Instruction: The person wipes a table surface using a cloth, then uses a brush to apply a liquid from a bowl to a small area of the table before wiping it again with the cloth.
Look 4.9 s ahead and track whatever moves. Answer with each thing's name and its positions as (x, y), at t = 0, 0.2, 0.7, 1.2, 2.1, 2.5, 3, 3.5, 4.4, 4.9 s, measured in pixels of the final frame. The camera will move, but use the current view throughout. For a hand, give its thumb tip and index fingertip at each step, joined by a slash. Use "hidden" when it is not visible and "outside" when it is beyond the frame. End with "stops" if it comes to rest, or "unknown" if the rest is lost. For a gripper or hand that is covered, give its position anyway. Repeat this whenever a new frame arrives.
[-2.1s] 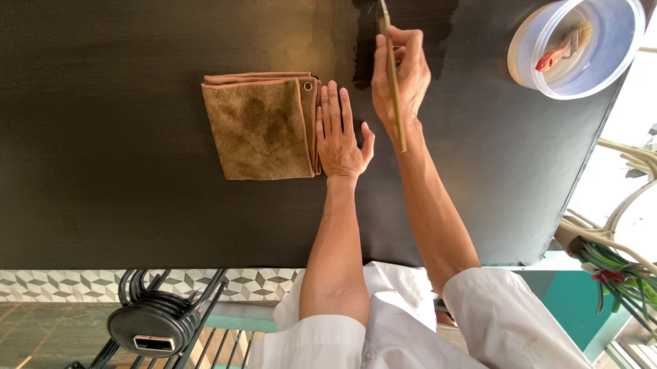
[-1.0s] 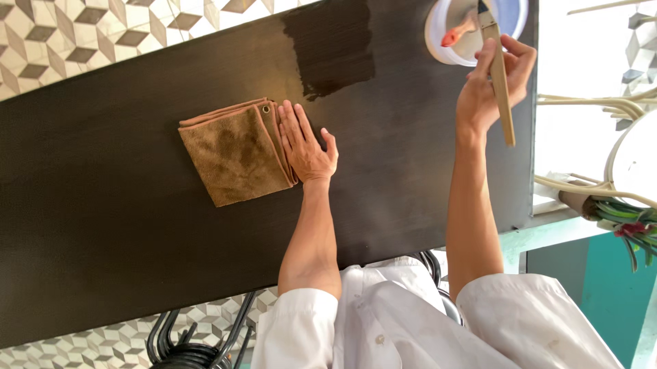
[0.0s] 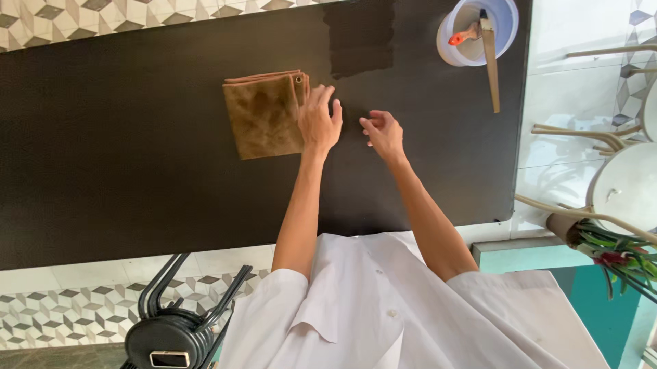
folded brown cloth: (267, 115) (267, 115) (336, 90) (370, 22) (365, 2) (367, 23) (366, 2) (359, 17) (365, 2) (349, 13)
left hand: (336, 104)/(330, 89) (277, 114)/(251, 107) (315, 103)/(308, 100) (358, 41)/(340, 3) (357, 12)/outside (362, 38)/(358, 6) (359, 17)/outside (384, 38)/outside (392, 22)/outside (375, 27)/outside
right hand: (363, 120)/(373, 113) (329, 120)/(345, 108) (354, 93)/(362, 89) (389, 30)/outside (367, 9)/outside (371, 33)/outside (367, 10)/outside (400, 54)/(409, 27) (407, 48)/(414, 18) (407, 54)/(414, 22)

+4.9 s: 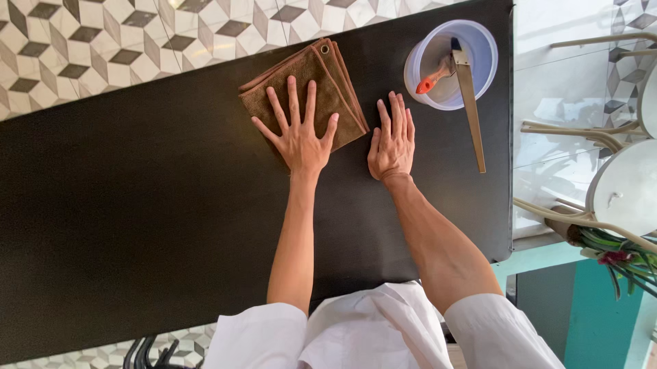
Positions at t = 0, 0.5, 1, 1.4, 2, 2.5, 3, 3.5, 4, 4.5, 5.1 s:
folded brown cloth: (304, 105) (309, 79) (330, 86) (320, 100) (320, 100) (318, 122) (322, 108) (340, 91) (318, 146) (295, 105) (341, 82)
left hand: (338, 112)/(315, 80) (340, 89)/(323, 50) (361, 100)/(353, 64) (320, 114)/(301, 81) (261, 123)/(237, 97) (260, 126)/(240, 100) stops
right hand: (379, 131)/(381, 99) (377, 134)/(381, 102) (378, 135)/(383, 102) (380, 132)/(381, 101) (342, 114)/(335, 92) (290, 132)/(308, 90) (297, 114)/(309, 71) (317, 93)/(334, 48) (296, 152)/(311, 114) (271, 112)/(275, 69) (316, 76)/(342, 38)

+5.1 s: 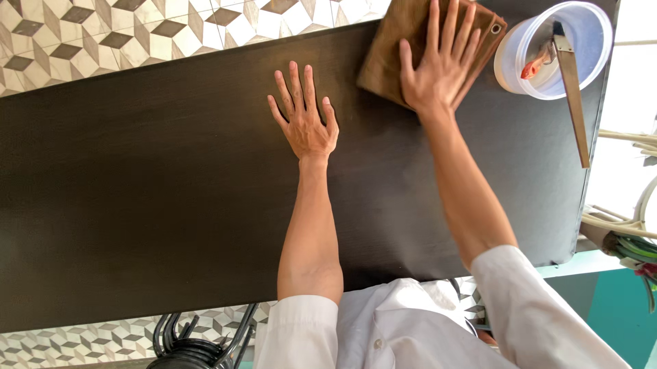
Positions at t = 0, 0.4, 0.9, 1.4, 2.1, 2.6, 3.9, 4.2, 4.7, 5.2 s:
folded brown cloth: (431, 51) (404, 99) (398, 78) (426, 47) (407, 61) (428, 57) (427, 50) (406, 78) (406, 78) (418, 58)
left hand: (322, 99)/(307, 68) (321, 99)/(308, 63) (319, 100)/(308, 63) (323, 98)/(312, 60) (323, 99)/(312, 60) (324, 99)/(313, 59) (323, 97)/(313, 57) (328, 95)/(314, 56) (324, 89)/(309, 50) (459, 83)/(469, 30)
right hand: (400, 43)/(436, 1) (372, 110)/(388, 62) (361, 89)/(378, 42) (383, 50)/(420, 5) (372, 67)/(397, 23) (390, 62)/(418, 15) (389, 63)/(419, 15) (429, 113)/(448, 81) (449, 132)/(478, 99) (450, 135)/(480, 98)

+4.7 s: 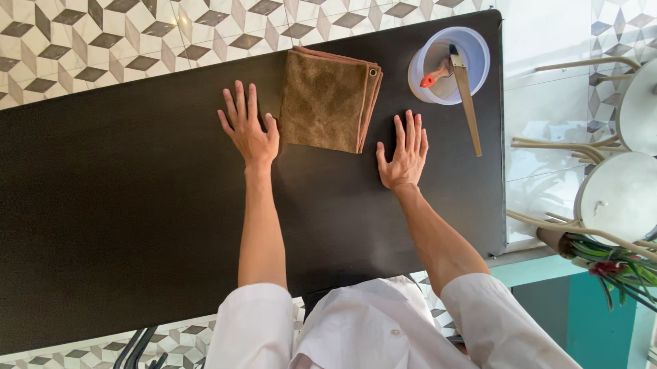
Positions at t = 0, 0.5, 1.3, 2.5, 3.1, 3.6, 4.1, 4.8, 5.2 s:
folded brown cloth: (328, 100) (336, 84) (325, 77) (319, 121) (306, 122) (306, 87) (331, 92) (320, 90) (333, 119)
left hand: (268, 113)/(250, 81) (377, 103)/(378, 61) (366, 86)/(357, 48) (356, 113)/(339, 83) (344, 122)/(328, 91) (347, 86)/(330, 52) (372, 99)/(365, 63) (357, 95)/(347, 60) (372, 115)/(358, 84)

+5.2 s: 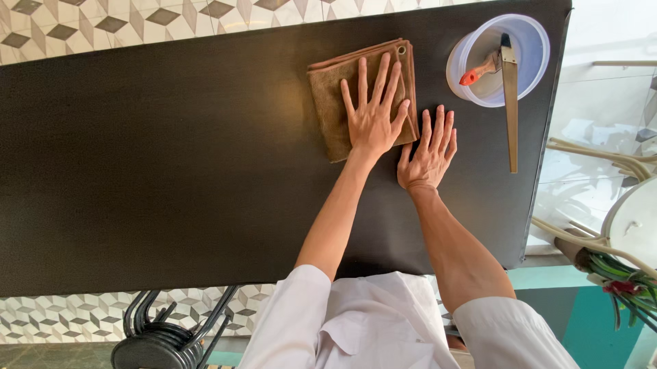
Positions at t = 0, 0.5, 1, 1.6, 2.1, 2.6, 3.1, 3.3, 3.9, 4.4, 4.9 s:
folded brown cloth: (364, 99) (327, 105) (344, 66) (346, 61) (362, 72) (349, 101) (339, 111) (359, 90) (346, 99) (346, 99) (376, 80)
left hand: (409, 100)/(398, 63) (368, 98)/(346, 67) (389, 68)/(376, 28) (387, 66)/(377, 24) (405, 81)/(404, 41) (390, 103)/(384, 65) (379, 107)/(366, 73) (400, 93)/(396, 56) (279, 126)/(255, 103) stops
right hand: (410, 141)/(429, 109) (409, 140)/(429, 110) (408, 141)/(427, 111) (408, 140)/(427, 110) (409, 141)/(428, 111) (410, 140)/(429, 111) (407, 142)/(427, 113) (407, 143)/(425, 113) (406, 139)/(424, 111) (355, 132)/(361, 100) (339, 101)/(356, 62)

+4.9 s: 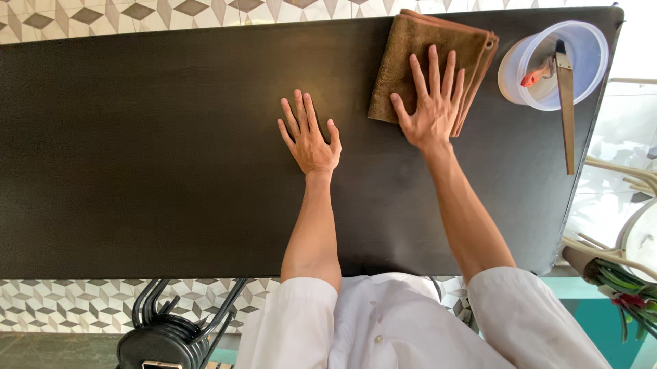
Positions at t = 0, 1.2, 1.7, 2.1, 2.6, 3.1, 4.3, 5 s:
folded brown cloth: (432, 74) (439, 67) (428, 86) (434, 90) (375, 120) (313, 130) (322, 120) (322, 120)
long wooden-handled brush: (567, 105) (567, 105) (567, 105) (567, 105) (567, 105) (567, 105) (603, 110) (575, 139)
left hand: (327, 121)/(305, 94) (328, 119)/(306, 92) (328, 120)/(307, 94) (390, 94)/(366, 79) (333, 123)/(325, 118) (288, 140)/(257, 131) (391, 168)/(390, 141) (392, 166)/(392, 138)
right hand: (393, 93)/(414, 54) (400, 92)/(422, 49) (451, 119)/(483, 102) (445, 111)/(454, 105) (394, 143)/(400, 128) (345, 150)/(356, 120) (603, 109)/(608, 93) (580, 149)/(587, 134)

